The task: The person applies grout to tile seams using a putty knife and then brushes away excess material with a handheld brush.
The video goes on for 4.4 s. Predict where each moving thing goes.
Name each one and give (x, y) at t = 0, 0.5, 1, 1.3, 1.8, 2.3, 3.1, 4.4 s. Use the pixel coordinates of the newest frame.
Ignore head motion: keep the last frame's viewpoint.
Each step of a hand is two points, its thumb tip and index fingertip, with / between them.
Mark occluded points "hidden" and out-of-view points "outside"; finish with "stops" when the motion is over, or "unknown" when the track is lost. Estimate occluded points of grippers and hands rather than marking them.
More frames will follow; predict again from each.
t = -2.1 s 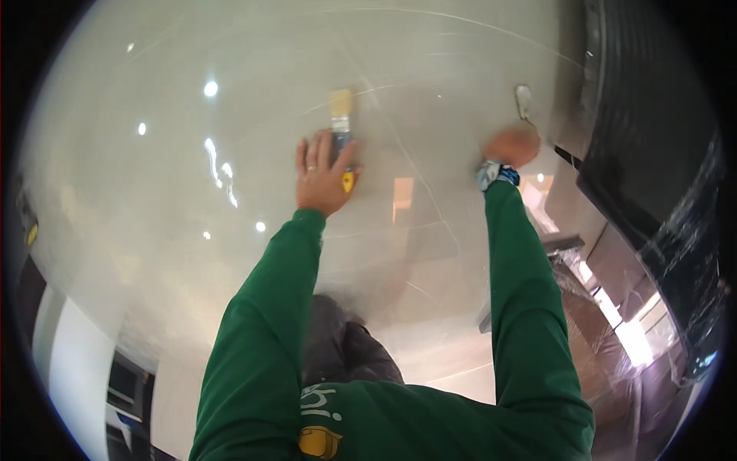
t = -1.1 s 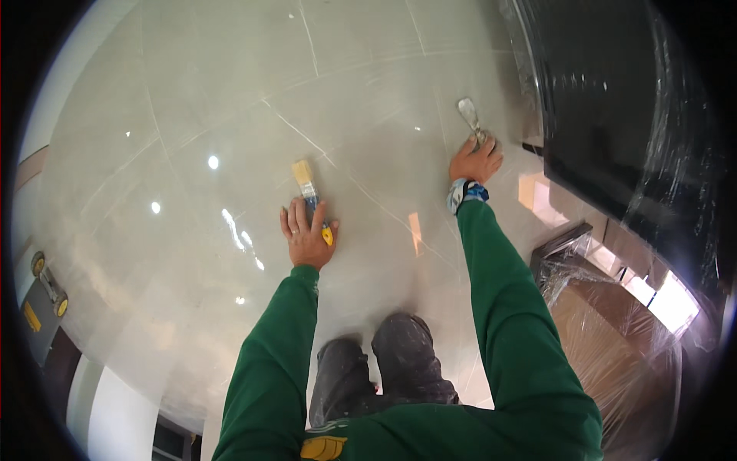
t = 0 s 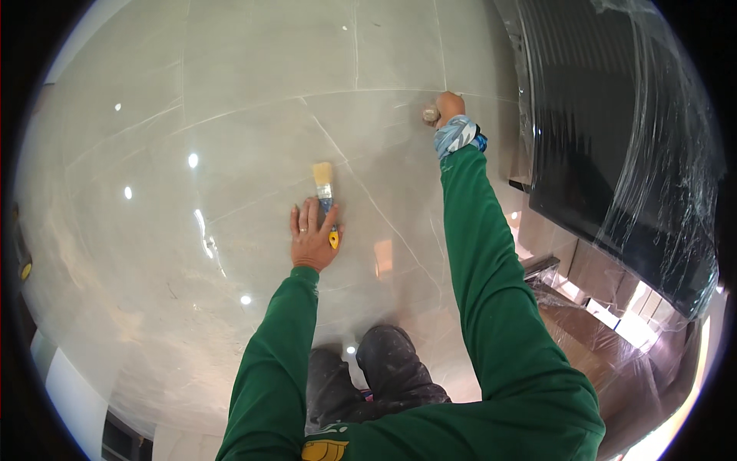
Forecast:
paintbrush with blue and yellow handle: (326, 201) (325, 201) (325, 200) (330, 205) (336, 227) (332, 218) (325, 203) (324, 198)
metal putty knife with wooden handle: (439, 111) (344, 110) (428, 109) (379, 108) (270, 119) hidden hidden (395, 181)
right hand: (432, 92)/(429, 95) (339, 117)/(344, 114) (414, 106)/(420, 107) (321, 104)/(330, 105) (257, 125)/(261, 119) (192, 137)/(194, 134) (266, 121)/(269, 114) (404, 182)/(402, 162)

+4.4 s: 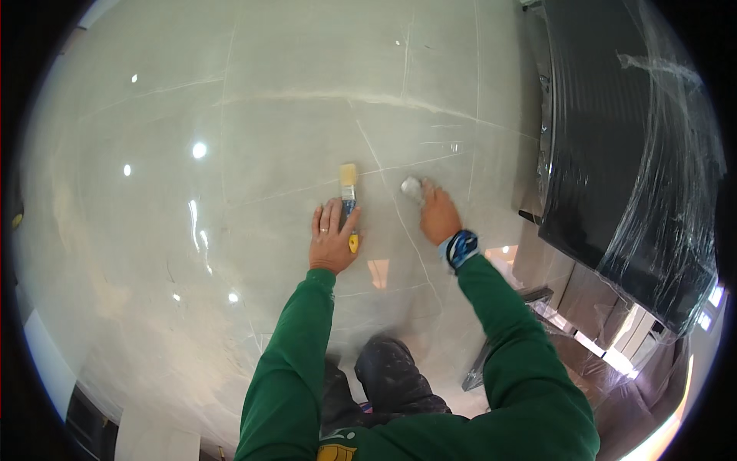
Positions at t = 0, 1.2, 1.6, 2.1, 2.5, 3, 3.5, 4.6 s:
paintbrush with blue and yellow handle: (349, 204) (350, 121) (445, 120) (411, 96) (382, 93) (323, 88) (255, 84) (437, 86)
metal putty knife with wooden handle: (419, 197) hidden (407, 225) stops
left hand: (358, 231)/(354, 207) (358, 233)/(339, 200) stops
right hand: (426, 200)/(427, 180) (370, 135)/(372, 133) (459, 125)/(459, 122) (438, 99)/(437, 92) (398, 94)/(398, 90) (340, 82)/(341, 79) (271, 74)/(271, 70) (429, 96)/(434, 88)

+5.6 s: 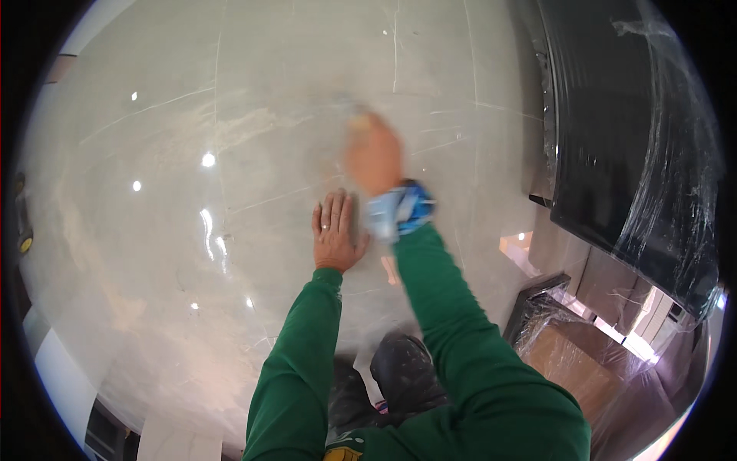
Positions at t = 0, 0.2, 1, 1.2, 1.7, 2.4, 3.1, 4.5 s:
paintbrush with blue and yellow handle: (354, 107) (500, 132) (293, 125) (226, 133) (244, 99) (452, 96) (418, 140) (328, 291)
left hand: (365, 231)/(346, 199) (371, 228)/(352, 196) (370, 231)/(353, 199) (370, 229)/(352, 198) (366, 233)/(347, 199) (368, 228)/(348, 195) (364, 230)/(344, 199) (326, 281)/(321, 265)
right hand: (369, 134)/(370, 117) (483, 139)/(488, 135) (291, 158)/(294, 142) (233, 158)/(235, 141) (256, 120)/(260, 102) (446, 111)/(453, 97) (407, 158)/(412, 152) (337, 308)/(336, 279)

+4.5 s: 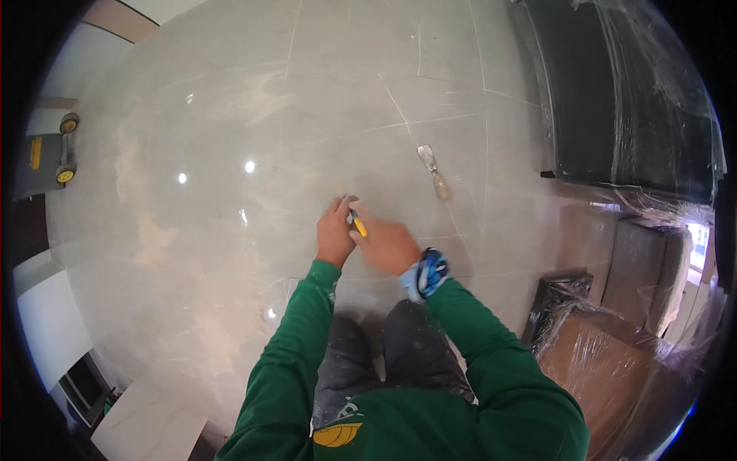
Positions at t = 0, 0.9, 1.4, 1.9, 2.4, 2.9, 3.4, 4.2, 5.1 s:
paintbrush with blue and yellow handle: (354, 218) (385, 162) (330, 151) (252, 138) (247, 131) (248, 105) (248, 97) (278, 117) (398, 211)
metal putty knife with wooden handle: (434, 172) (460, 179) (441, 120) (430, 94) stops
left hand: (353, 212)/(352, 194) (386, 162)/(386, 151) (337, 146)/(335, 135) (264, 135)/(262, 129) (253, 131)/(250, 126) (259, 103)/(257, 96) (253, 96)/(250, 90) (287, 117)/(286, 111) (392, 223)/(398, 205)
right hand: (359, 231)/(362, 204) (455, 189)/(470, 180) (437, 131)/(449, 126) (429, 107)/(440, 99) stops

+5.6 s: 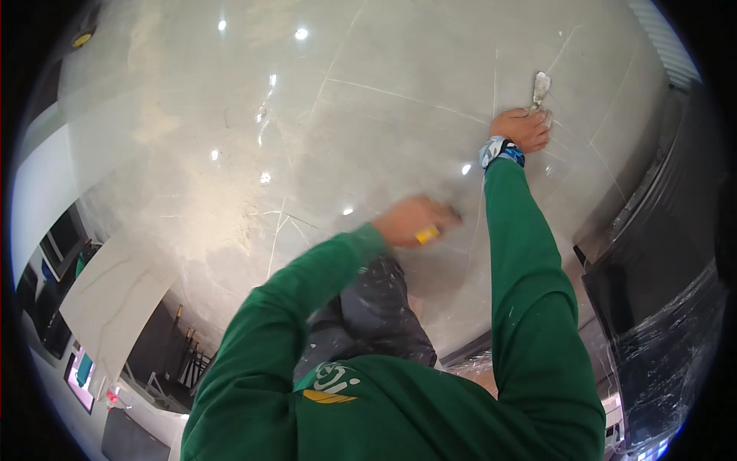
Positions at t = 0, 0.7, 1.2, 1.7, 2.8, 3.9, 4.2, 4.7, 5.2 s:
paintbrush with blue and yellow handle: (449, 224) (349, 201) (313, 215) (179, 313) (289, 234) (334, 242) (260, 192) (349, 192) (370, 184)
metal putty knife with wooden handle: (537, 105) (536, 96) (531, 91) (530, 93) (461, 158) (464, 164) (459, 161) (467, 167) (466, 166)
left hand: (433, 222)/(446, 208) (340, 204)/(348, 189) (316, 224)/(320, 210) (187, 318)/(182, 302) (290, 241)/(289, 228) (323, 249)/(329, 234) (272, 201)/(271, 188) (334, 193)/(340, 180) (356, 186)/(364, 177)
right hand: (526, 110)/(542, 110) (525, 104)/(543, 103) (525, 97)/(540, 100) (525, 100)/(537, 98) (458, 167)/(470, 158) (460, 171)/(472, 161) (457, 170)/(469, 159) (463, 175)/(475, 165) (461, 175)/(474, 163)

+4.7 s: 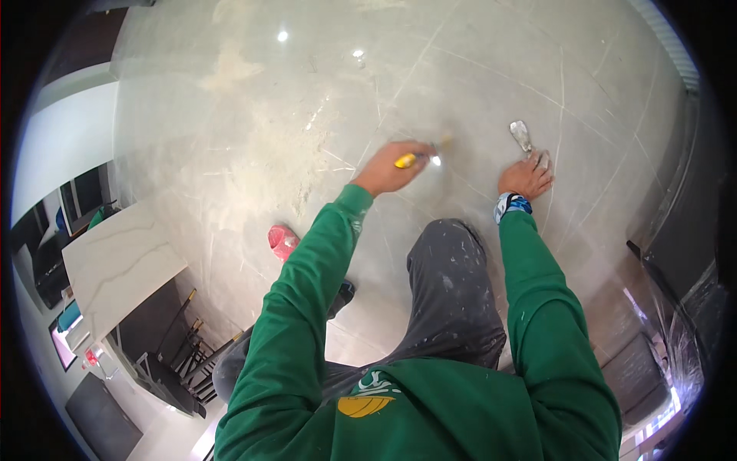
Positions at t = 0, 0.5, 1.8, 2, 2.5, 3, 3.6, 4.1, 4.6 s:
paintbrush with blue and yellow handle: (424, 153) (447, 144) (328, 48) (445, 68) (451, 35) (296, 77) (392, 181) stops
metal putty knife with wooden handle: (527, 150) (527, 147) (520, 147) (522, 149) (525, 153) (527, 147) (481, 20) outside (456, 12)
left hand: (409, 152)/(415, 140) (434, 145)/(441, 137) (337, 45)/(338, 39) (440, 65)/(444, 62) (449, 33)/(449, 31) (305, 81)/(302, 73) (398, 208)/(398, 184) (402, 208)/(402, 186) (404, 204)/(405, 184)
right hand: (524, 158)/(534, 148) (523, 157)/(534, 145) (517, 157)/(530, 145) (518, 158)/(531, 147) (521, 163)/(533, 151) (520, 153)/(534, 146) (476, 26)/(485, 14) outside (462, 13)/(468, 13)

